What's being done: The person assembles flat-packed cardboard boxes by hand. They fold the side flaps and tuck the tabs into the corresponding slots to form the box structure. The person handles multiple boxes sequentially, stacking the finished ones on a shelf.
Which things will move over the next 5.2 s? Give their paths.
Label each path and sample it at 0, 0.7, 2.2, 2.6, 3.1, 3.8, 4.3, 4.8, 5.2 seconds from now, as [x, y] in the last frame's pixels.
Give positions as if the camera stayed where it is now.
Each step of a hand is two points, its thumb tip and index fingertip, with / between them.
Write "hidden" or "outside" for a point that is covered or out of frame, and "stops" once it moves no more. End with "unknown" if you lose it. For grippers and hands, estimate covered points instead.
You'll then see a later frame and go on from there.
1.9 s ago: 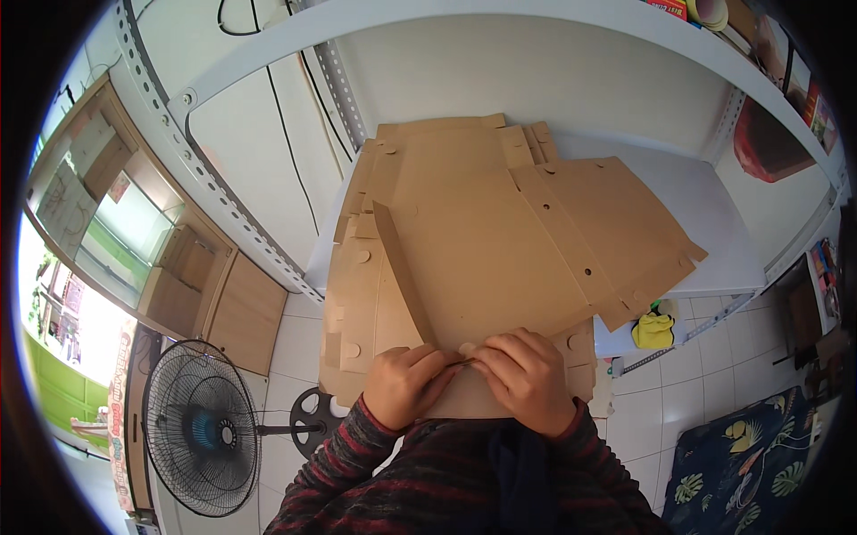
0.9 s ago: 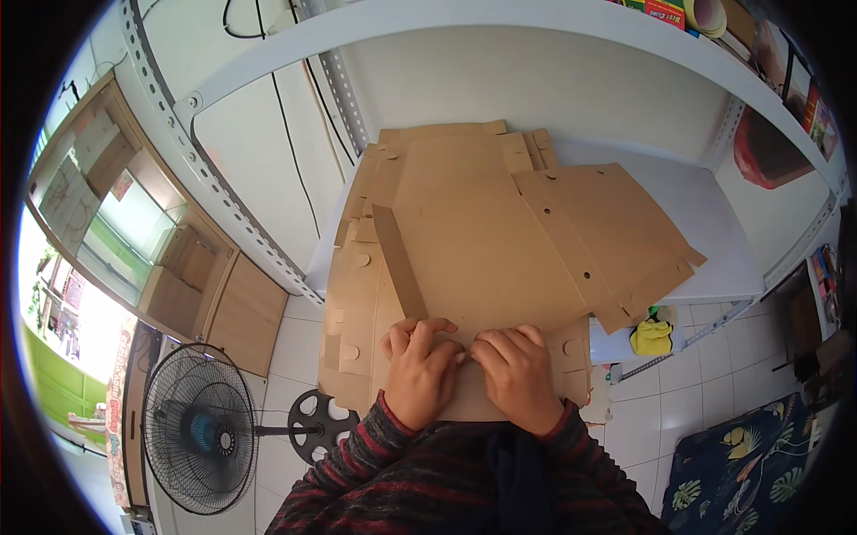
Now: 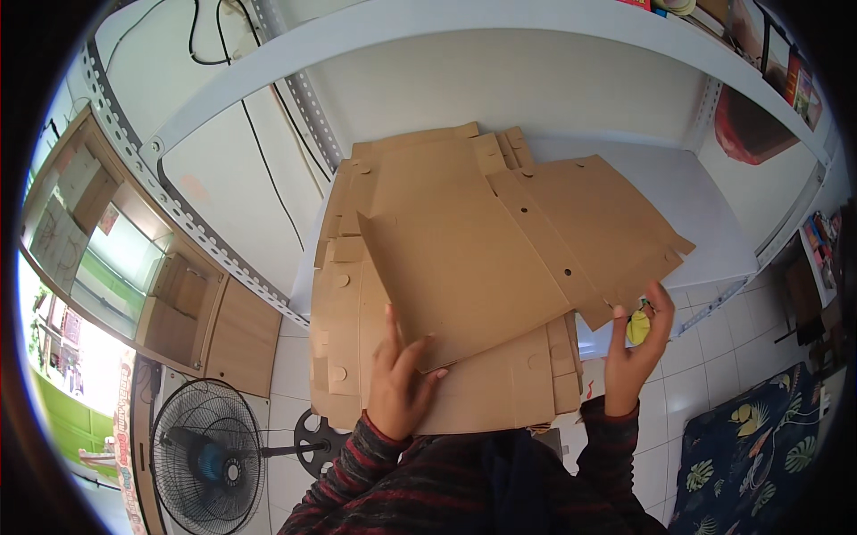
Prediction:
brown cardboard box blank: [525, 249] [525, 257] [421, 263] [418, 271] [427, 281] [522, 267] [446, 234] [427, 260] [439, 261]
left hand: [439, 371]/[429, 343] [412, 376]/[407, 375] [340, 399]/[336, 351] [349, 437]/[352, 408] [324, 450]/[323, 421] [395, 264]/[395, 258] [353, 288]/[327, 256] [372, 349]/[362, 330] [386, 346]/[376, 327]
right hand: [620, 310]/[653, 284] [620, 321]/[642, 287] [537, 236]/[538, 184] [616, 337]/[630, 301] [584, 363]/[580, 339] [679, 320]/[664, 304] [612, 162]/[593, 171] [597, 176]/[583, 190] [611, 183]/[597, 197]

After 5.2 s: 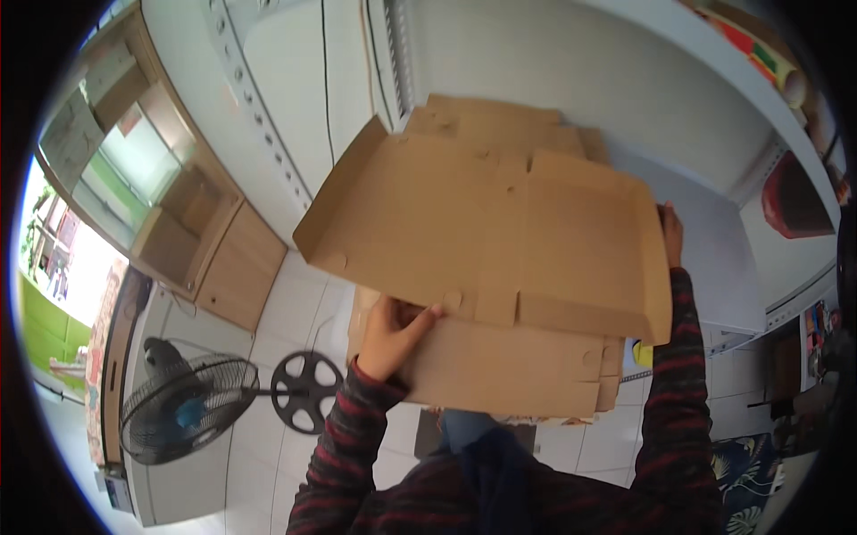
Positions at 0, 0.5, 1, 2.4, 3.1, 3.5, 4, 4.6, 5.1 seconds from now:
brown cardboard box blank: [501, 234] [498, 230] [500, 228] [497, 226] [493, 233] [492, 243] [508, 231] [508, 229] [522, 238]
left hand: [433, 312]/[422, 289] [432, 309]/[427, 293] [430, 301]/[430, 292] [404, 293]/[412, 295] [398, 303]/[408, 305] [442, 391]/[439, 390] [526, 345]/[546, 317] [515, 333]/[543, 313] [499, 354]/[538, 313]
right hand: [665, 204]/[646, 213] [667, 196]/[649, 212] [660, 195]/[648, 215] [656, 205]/[641, 230] [648, 198]/[636, 217] [669, 239]/[656, 232] [645, 332]/[655, 304] [670, 296]/[677, 298] [675, 322]/[678, 322]

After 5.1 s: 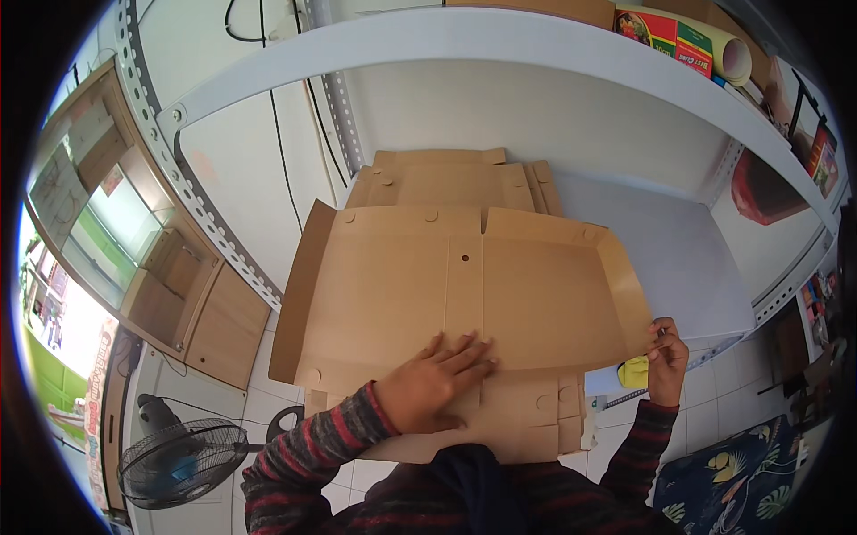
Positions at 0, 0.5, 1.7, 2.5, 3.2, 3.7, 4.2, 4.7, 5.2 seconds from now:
brown cardboard box blank: [463, 294] [482, 288] [387, 286] [387, 283] [395, 282] stops
left hand: [457, 405]/[491, 364] [397, 334]/[405, 317] [487, 373]/[502, 347] [486, 374]/[499, 362] [542, 343]/[545, 337] [545, 346]/[544, 335] [541, 339]/[548, 332] [539, 341]/[540, 329] [539, 347]/[543, 332]
right hand: [647, 353]/[651, 352] [649, 352]/[653, 354] [571, 349]/[576, 347] [571, 341]/[580, 330] [569, 367]/[569, 361] [564, 356]/[562, 354] [568, 354]/[566, 359] [565, 353]/[568, 360] [571, 343]/[573, 342]

